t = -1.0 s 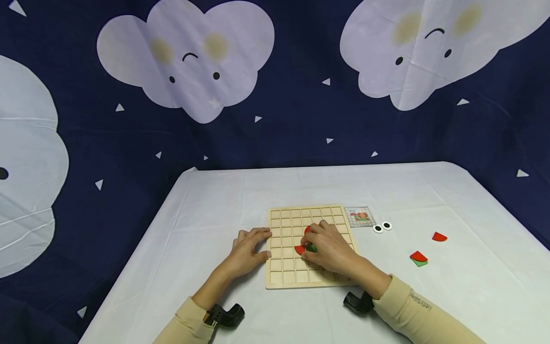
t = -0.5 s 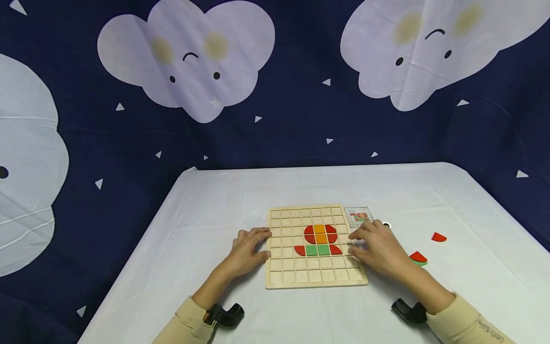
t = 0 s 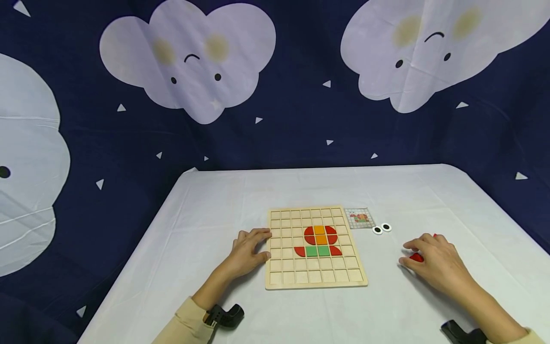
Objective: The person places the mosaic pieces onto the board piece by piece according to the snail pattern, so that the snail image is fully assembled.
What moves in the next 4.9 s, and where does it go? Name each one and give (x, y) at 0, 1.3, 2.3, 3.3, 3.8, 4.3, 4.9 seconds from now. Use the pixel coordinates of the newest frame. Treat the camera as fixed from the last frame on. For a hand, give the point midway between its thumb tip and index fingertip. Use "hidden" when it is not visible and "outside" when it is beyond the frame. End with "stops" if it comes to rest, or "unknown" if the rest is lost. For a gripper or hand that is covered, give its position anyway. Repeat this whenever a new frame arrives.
green square tile: hidden (418, 260) (375, 239) (311, 236) (299, 236) (299, 240) (299, 241)
red quarter-circle tile: (417, 257) (412, 256) hidden (398, 253) stops
right hand: (403, 255) (420, 261) (381, 242) (315, 238) (302, 236) (301, 241) (301, 241)

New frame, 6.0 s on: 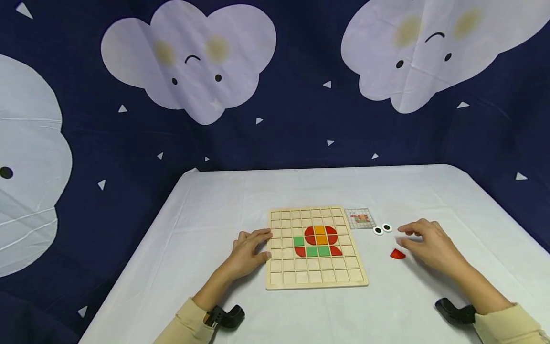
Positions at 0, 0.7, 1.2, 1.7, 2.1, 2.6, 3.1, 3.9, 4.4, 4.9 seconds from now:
red quarter-circle tile: (439, 239) (439, 240) (430, 235) (429, 233) (401, 228) (333, 224) (303, 223) (298, 229) stops
right hand: (398, 236) (446, 245) (435, 239) (426, 236) (398, 230) (333, 226) (300, 227) (294, 232) (294, 233) (308, 225)

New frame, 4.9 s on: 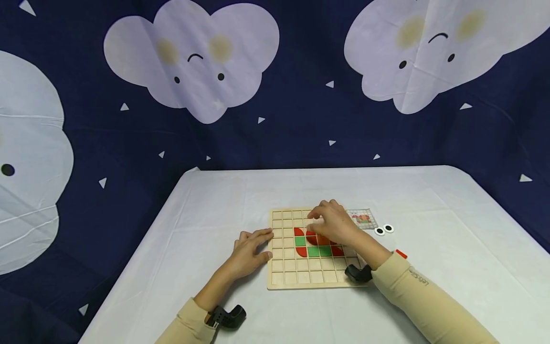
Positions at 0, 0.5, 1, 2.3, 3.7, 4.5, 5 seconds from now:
red quarter-circle tile: (401, 254) (400, 254) (399, 255) (379, 253) (310, 230) (289, 231) (289, 232)
right hand: (309, 225) (365, 237) (399, 257) (375, 256) (312, 231) (291, 233) (291, 234)

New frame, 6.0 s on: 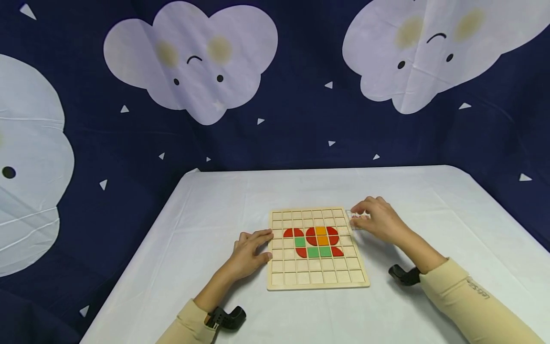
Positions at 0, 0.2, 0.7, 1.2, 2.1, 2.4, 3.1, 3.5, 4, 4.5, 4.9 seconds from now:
round black-and-white eye piece: (388, 228) (388, 228) (388, 227) (389, 228) (348, 217) (325, 216) (298, 219) stops
right hand: (353, 218) (372, 221) (390, 228) (390, 229) (351, 219) (326, 219) (297, 222) (298, 224) (298, 224) (321, 217) (358, 222)

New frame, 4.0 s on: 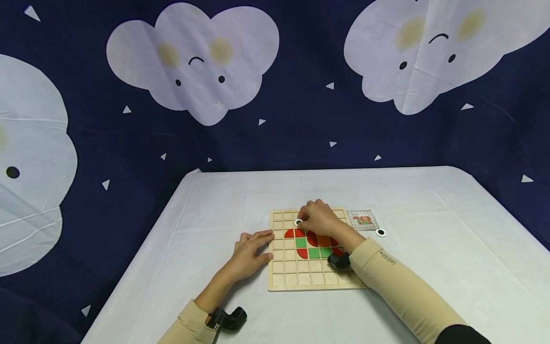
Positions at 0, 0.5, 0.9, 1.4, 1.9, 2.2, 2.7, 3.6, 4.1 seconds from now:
round black-and-white eye piece: (381, 232) (381, 232) (381, 232) (381, 232) (381, 231) (381, 233) (361, 230) (292, 221) (288, 221)
right hand: (299, 224) (322, 218) (359, 222) (381, 229) (384, 233) (384, 234) (363, 231) (293, 224) (288, 224)

